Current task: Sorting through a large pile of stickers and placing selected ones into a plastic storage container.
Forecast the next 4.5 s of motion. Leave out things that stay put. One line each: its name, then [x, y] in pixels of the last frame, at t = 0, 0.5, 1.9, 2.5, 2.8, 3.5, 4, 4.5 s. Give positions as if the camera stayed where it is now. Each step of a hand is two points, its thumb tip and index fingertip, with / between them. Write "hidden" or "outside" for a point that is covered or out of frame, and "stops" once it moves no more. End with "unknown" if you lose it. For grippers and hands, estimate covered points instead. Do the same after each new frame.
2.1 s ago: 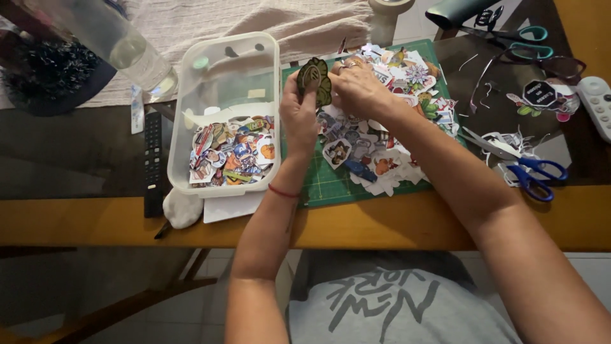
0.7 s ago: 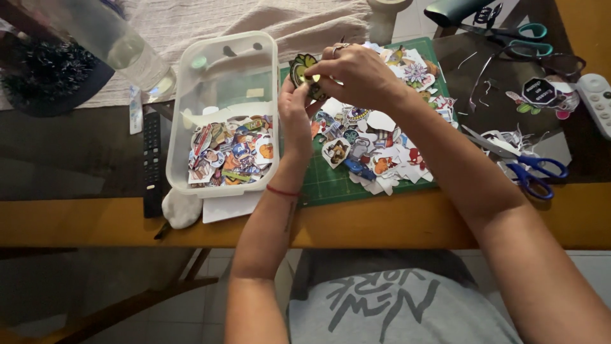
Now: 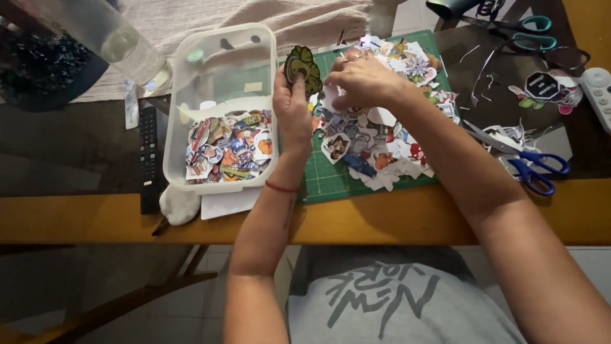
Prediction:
bunch of stickers with green leafy sticker: [303, 70] [298, 66] [318, 69] [306, 66] [306, 67] [311, 70] [305, 69] [318, 72]
brown sticker with white border: [336, 146] [336, 146] [336, 146] [336, 146] [336, 146] [336, 146] [332, 152] [328, 78]
left hand: [300, 76]/[300, 64] [296, 78]/[295, 64] [323, 77]/[324, 67] [306, 78]/[305, 59] [307, 78]/[307, 59] [316, 80]/[318, 66] [308, 79]/[307, 62] [318, 83]/[322, 70]
right hand: [334, 106]/[326, 84] [333, 92]/[325, 89] [332, 68]/[332, 60] [331, 133]/[330, 110] [333, 120]/[341, 113] [337, 94]/[346, 81] [339, 149]/[336, 132] [328, 73]/[348, 66]

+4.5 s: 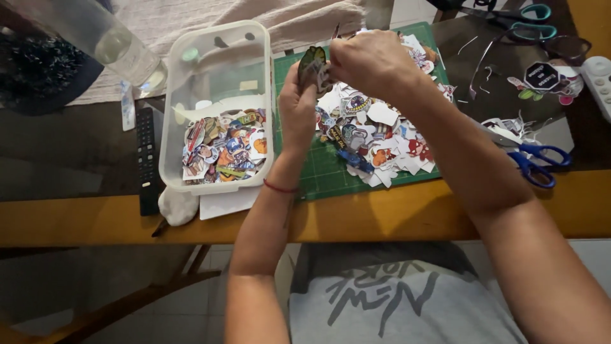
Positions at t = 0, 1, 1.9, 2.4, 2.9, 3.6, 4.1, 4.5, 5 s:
bunch of stickers with green leafy sticker: [313, 70] [318, 72] [335, 79] [320, 75] [322, 75] [330, 78] stops
white sticker with round purple design: [356, 102] [356, 102] [356, 102] [356, 102] [354, 97] [351, 89] [344, 80] [336, 78] [336, 81]
left hand: [314, 81]/[318, 68] [319, 83]/[320, 67] [340, 87]/[341, 76] [322, 81]/[325, 69] [325, 81]/[327, 70] [329, 83]/[332, 73] [333, 83]/[333, 73] [326, 81]/[325, 72] [326, 82]/[328, 72]
right hand: [323, 70]/[344, 63] [375, 128]/[390, 105] [354, 74]/[366, 70] [360, 112]/[365, 91] [362, 109]/[369, 96] [357, 75]/[357, 75] [347, 66]/[346, 60] [345, 87]/[336, 67] [344, 71]/[348, 61]

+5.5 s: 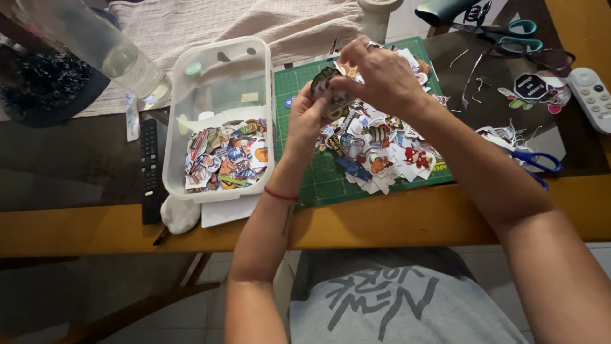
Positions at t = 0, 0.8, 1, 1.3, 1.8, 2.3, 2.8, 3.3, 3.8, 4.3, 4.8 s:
bunch of stickers with green leafy sticker: [328, 92] [318, 89] [320, 88] [320, 90] [330, 95] [323, 91] [320, 94] [321, 93] [315, 92] [317, 93] [322, 95]
white sticker with round purple design: [323, 86] [315, 80] [318, 81] [318, 81] [330, 87] [319, 81] [314, 87] [316, 86] [310, 87] hidden hidden
small dark sticker: hidden hidden hidden hidden hidden hidden [335, 86] [338, 74] [342, 66] [336, 71] [324, 89]
left hand: [329, 94]/[333, 86] [311, 87]/[316, 81] [312, 87]/[317, 81] [315, 87]/[321, 85] [327, 95]/[332, 91] [320, 90]/[323, 87] [323, 92]/[323, 89] [327, 93]/[325, 85] [321, 91]/[320, 83] [315, 91]/[316, 83] [325, 90]/[327, 87]
right hand: [333, 81]/[346, 62] [352, 120]/[350, 107] [355, 109]/[356, 103] [362, 79]/[372, 94] [345, 61]/[352, 63] [337, 66]/[329, 57] [340, 65]/[335, 59] [343, 77]/[348, 78] [350, 63]/[346, 75] [345, 69]/[339, 80] [331, 87]/[331, 89]

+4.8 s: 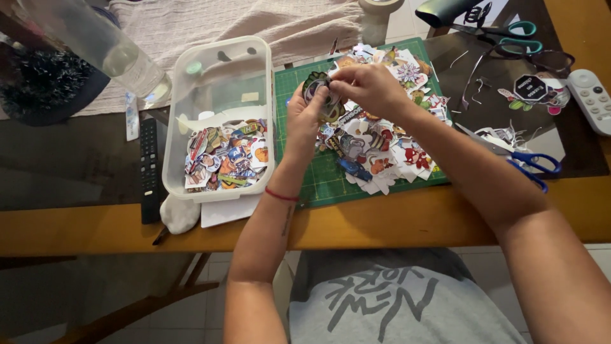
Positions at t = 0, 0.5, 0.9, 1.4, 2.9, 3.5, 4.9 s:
bunch of stickers with green leafy sticker: [323, 96] [314, 84] [219, 124] [233, 147] stops
left hand: [325, 91]/[327, 88] [319, 88]/[322, 77] [235, 126]/[226, 96] [225, 133]/[228, 106] [230, 161]/[218, 140] [241, 130]/[236, 133] [343, 110]/[348, 98]
right hand: [331, 87]/[331, 89] [337, 76]/[339, 102] [332, 80]/[327, 94] [331, 82]/[328, 94] [325, 85]/[330, 102] [348, 58]/[338, 71] [336, 35]/[343, 41]

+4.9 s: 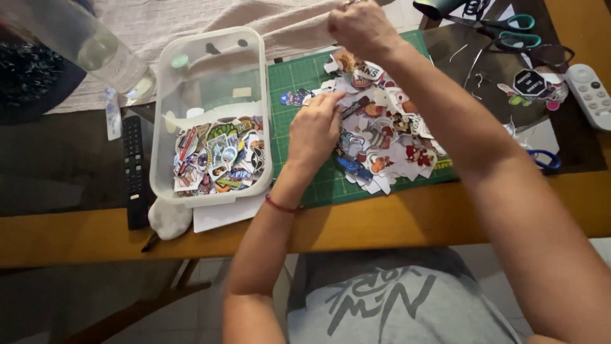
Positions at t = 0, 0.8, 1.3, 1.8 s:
right hand: [330, 25]/[337, 32] [346, 96]/[338, 79] [359, 31]/[344, 28] [335, 40]/[339, 24]

